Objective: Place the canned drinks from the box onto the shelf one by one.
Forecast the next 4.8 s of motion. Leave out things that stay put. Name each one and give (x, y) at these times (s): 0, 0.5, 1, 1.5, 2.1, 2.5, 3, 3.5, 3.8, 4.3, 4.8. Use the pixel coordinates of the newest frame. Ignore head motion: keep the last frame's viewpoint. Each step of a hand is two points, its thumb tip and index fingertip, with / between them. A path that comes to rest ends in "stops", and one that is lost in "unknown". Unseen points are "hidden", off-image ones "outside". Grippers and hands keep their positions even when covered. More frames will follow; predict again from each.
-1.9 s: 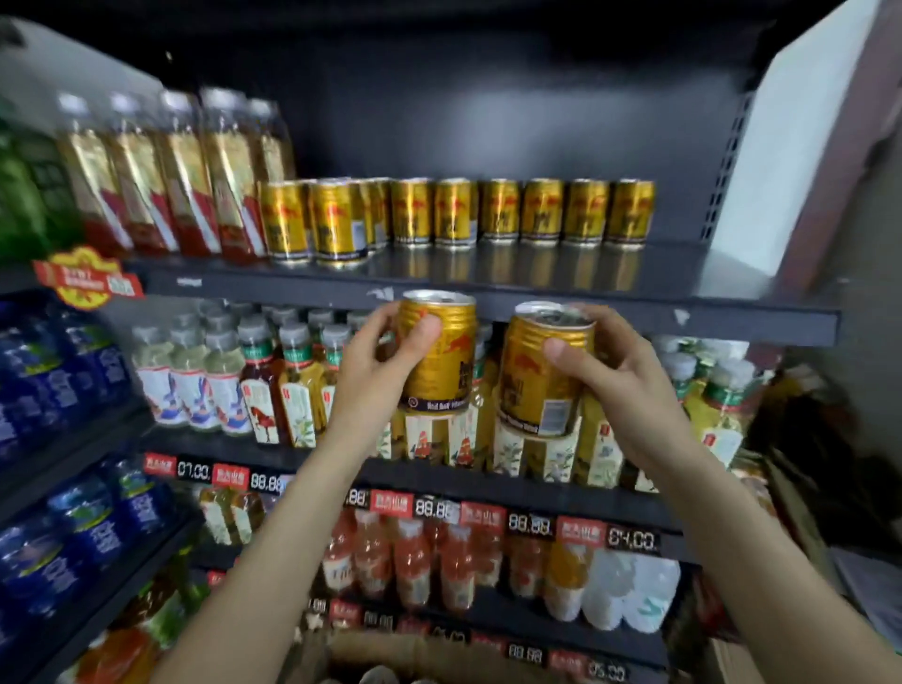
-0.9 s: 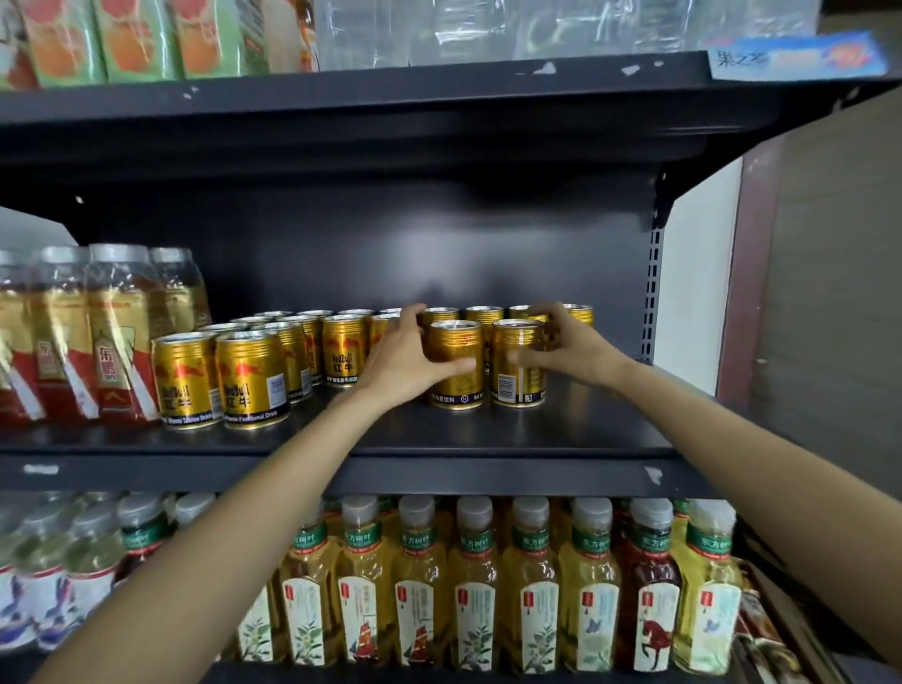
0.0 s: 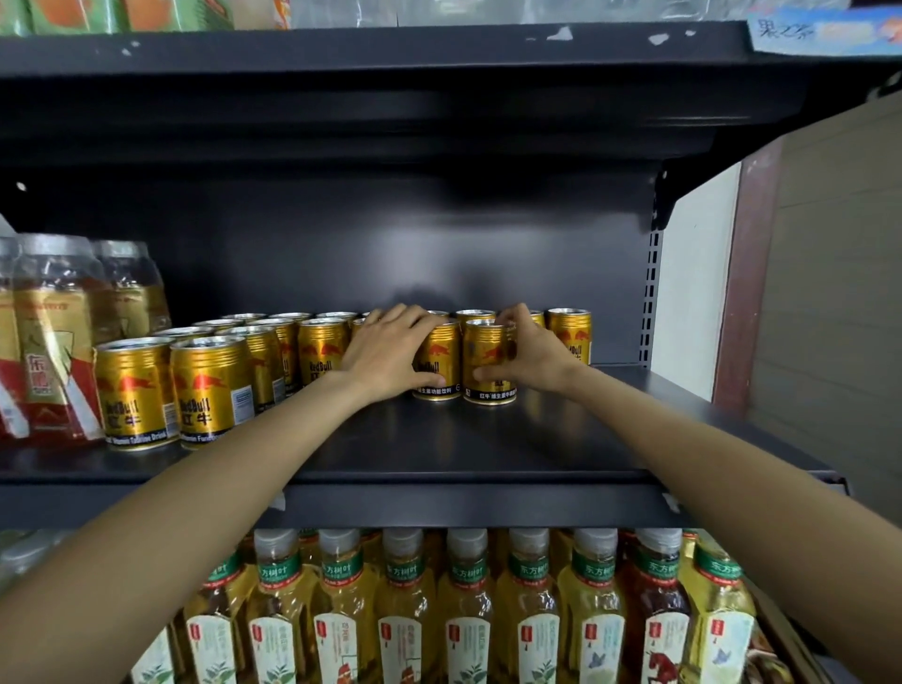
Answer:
gold Red Bull can: (489, 361) (481, 356) (480, 355) (479, 345) stops
gold Red Bull can: hidden hidden hidden hidden hidden outside outside outside outside outside (479, 469)
gold Red Bull can: hidden hidden hidden hidden outside outside outside outside outside outside (615, 491)
left hand: (450, 375)/(446, 307) (444, 373)/(435, 309) (446, 373)/(435, 309) (468, 352)/(468, 328) outside outside outside outside outside outside (543, 437)/(492, 386)
right hand: (474, 372)/(496, 321) (471, 363)/(487, 315) (465, 364)/(484, 315) (539, 350)/(545, 319) outside outside outside outside outside outside (619, 454)/(619, 388)

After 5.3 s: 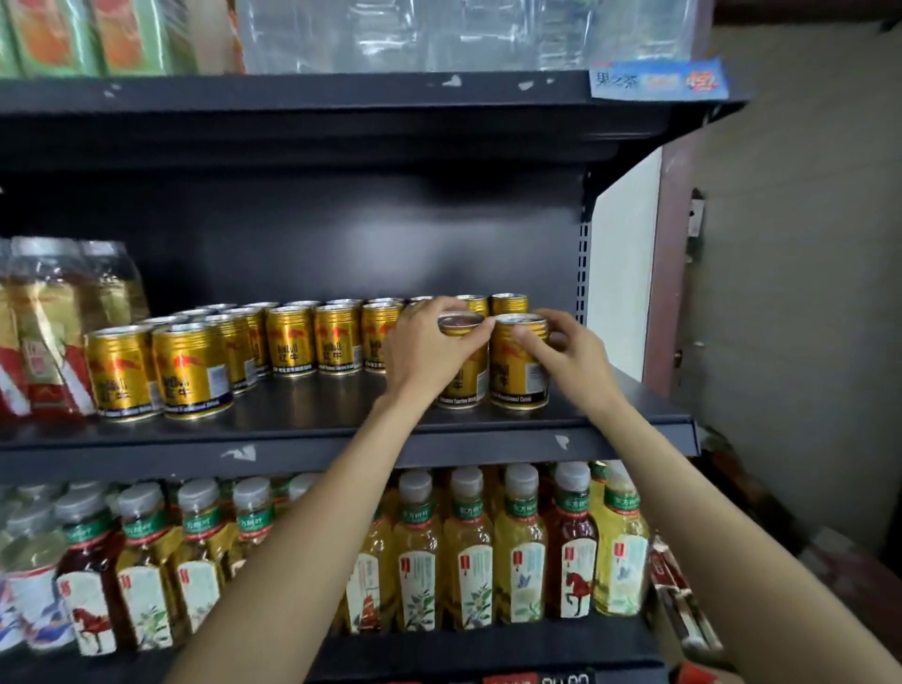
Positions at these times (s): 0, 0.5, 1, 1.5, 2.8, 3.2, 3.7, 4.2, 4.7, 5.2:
gold Red Bull can: (461, 361) (460, 360) (481, 339) (476, 335) hidden hidden hidden hidden (473, 325) (473, 325)
gold Red Bull can: (519, 361) (520, 355) (528, 338) (521, 333) hidden hidden hidden hidden (522, 312) (522, 312)
gold Red Bull can: outside outside outside outside outside outside outside outside (442, 528) (546, 356)
gold Red Bull can: outside outside outside outside outside outside outside outside (548, 538) (601, 341)
left hand: (490, 316)/(465, 304) (472, 383)/(458, 312) (500, 354)/(489, 293) (497, 350)/(483, 296) outside outside outside outside (473, 498)/(454, 440) (584, 318)/(537, 296)
right hand: (512, 330)/(528, 311) (520, 377)/(533, 308) (531, 356)/(521, 297) (524, 350)/(513, 296) outside outside outside outside (537, 521)/(538, 449) (595, 326)/(606, 291)

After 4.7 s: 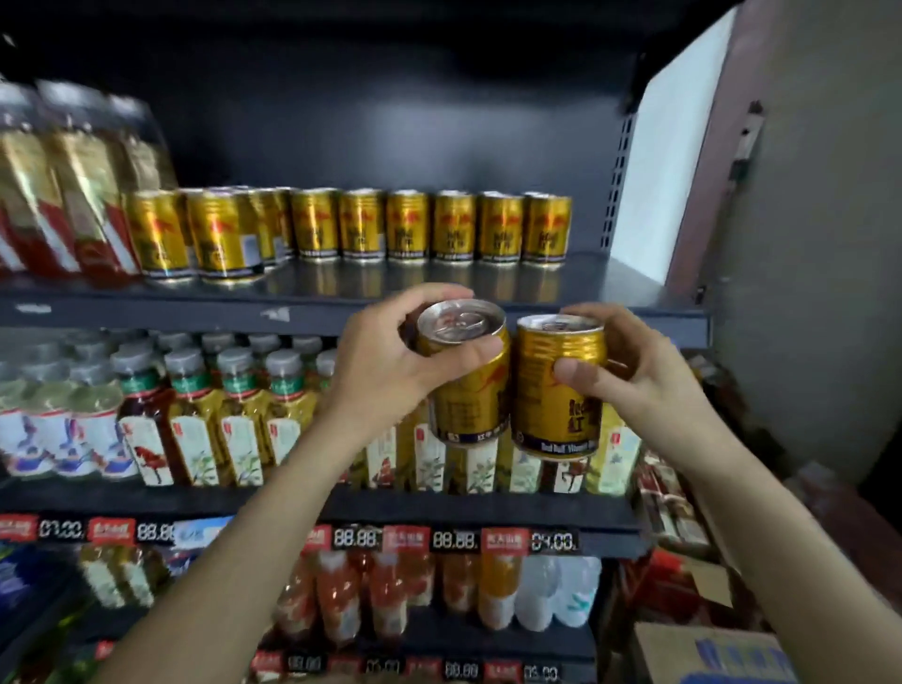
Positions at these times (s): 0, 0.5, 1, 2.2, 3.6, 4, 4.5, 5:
gold Red Bull can: (464, 369) (572, 245) (577, 244) (598, 229) stops
gold Red Bull can: (558, 384) (630, 235) (611, 236) hidden (668, 175) hidden hidden hidden
left hand: (495, 338)/(479, 297) (616, 202)/(570, 182) (608, 253)/(561, 192) (608, 237)/(599, 188) (596, 223)/(591, 225) (407, 572)/(409, 555) outside outside
right hand: (551, 366)/(557, 315) (625, 218)/(642, 184) (605, 241)/(629, 191) (626, 205)/(611, 195) (704, 220)/(699, 197) (486, 569)/(474, 551) outside outside

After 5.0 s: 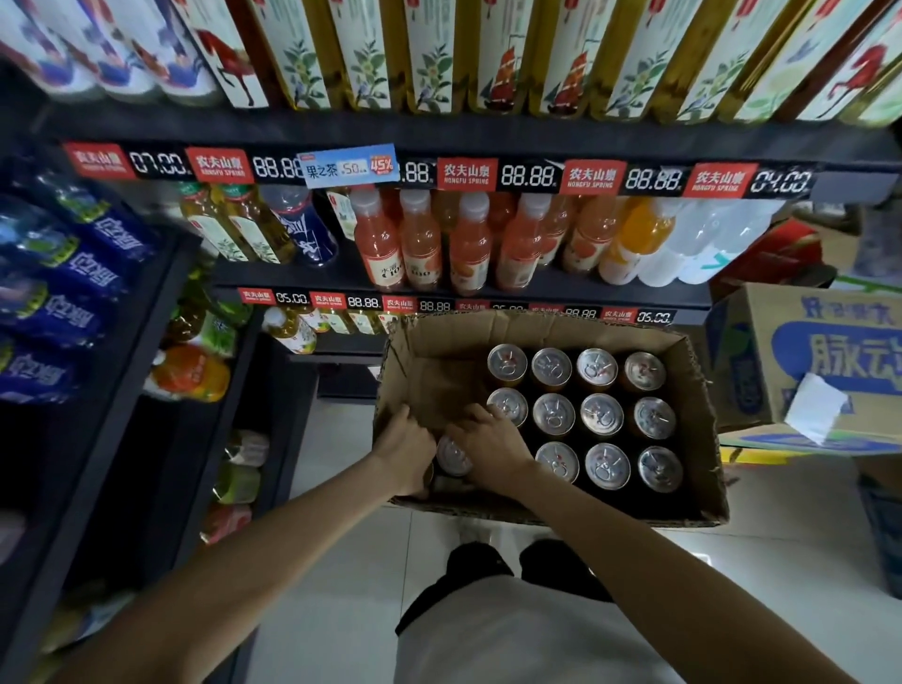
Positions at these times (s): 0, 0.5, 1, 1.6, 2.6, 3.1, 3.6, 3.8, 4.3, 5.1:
gold Red Bull can: (416, 477) (446, 334) hidden hidden outside outside outside outside outside outside
gold Red Bull can: (454, 454) (529, 326) outside outside outside outside outside outside outside outside
left hand: (435, 477)/(419, 445) (461, 332)/(436, 266) unknown
right hand: (459, 464)/(451, 428) (523, 344)/(554, 278) outside unknown

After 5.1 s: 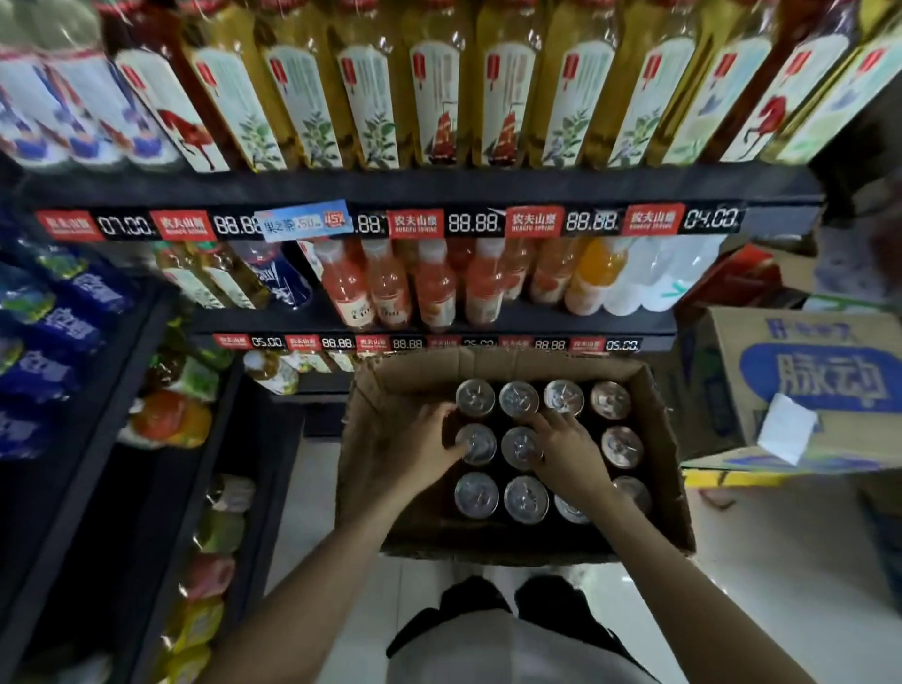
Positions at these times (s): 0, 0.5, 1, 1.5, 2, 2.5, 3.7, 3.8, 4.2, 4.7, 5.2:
gold Red Bull can: (475, 398) (475, 397) (432, 366) (494, 225) hidden outside outside outside outside outside outside
gold Red Bull can: (519, 399) (515, 397) (547, 376) (646, 213) hidden outside outside outside outside outside outside
left hand: (471, 440)/(459, 406) (492, 417)/(471, 382) (424, 333)/(418, 324) (558, 179)/(468, 150) unknown
right hand: (528, 452)/(526, 412) (501, 411)/(526, 383) (552, 352)/(562, 327) (653, 109)/(647, 110) unknown

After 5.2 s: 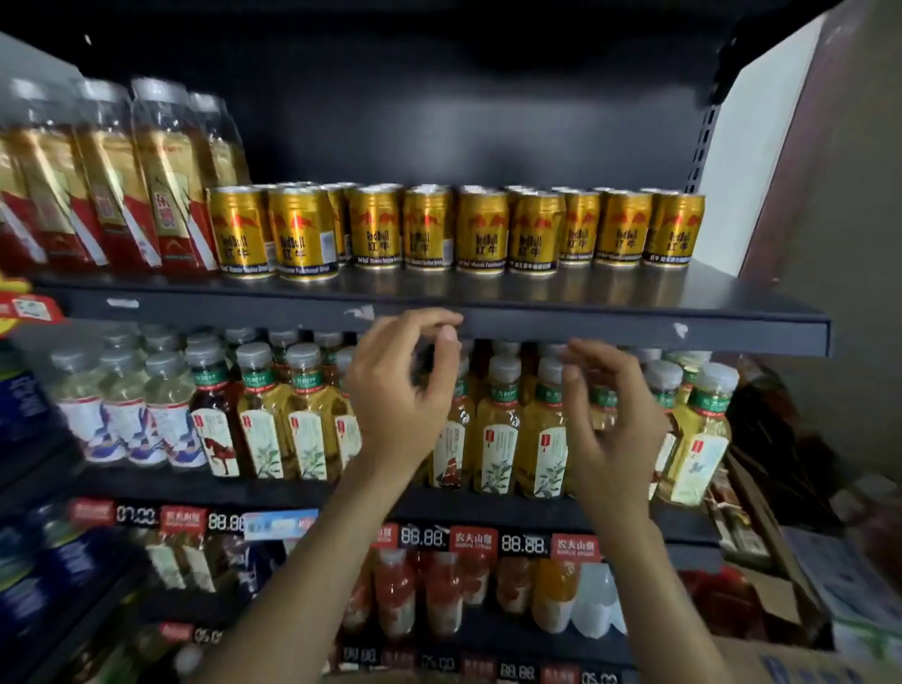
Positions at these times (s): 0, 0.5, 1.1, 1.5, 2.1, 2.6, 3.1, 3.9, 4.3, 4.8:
gold Red Bull can: outside outside outside outside (449, 545) (519, 253) (574, 238) (622, 238) (620, 232) (607, 231)
gold Red Bull can: outside outside outside outside (558, 565) (640, 249) (669, 239) (697, 242) (684, 235) (666, 232)
left hand: (446, 319)/(456, 313) outside outside outside (448, 531)/(429, 474) (497, 221)/(509, 210) (596, 187)/(548, 190) (629, 238)/(612, 192) (626, 235)/(614, 186) (610, 233)/(598, 190)
right hand: (571, 366)/(569, 340) outside outside outside (555, 548)/(559, 494) (631, 220)/(637, 196) (654, 214)/(671, 196) (657, 262)/(701, 195) (654, 252)/(687, 200) (653, 262)/(682, 195)

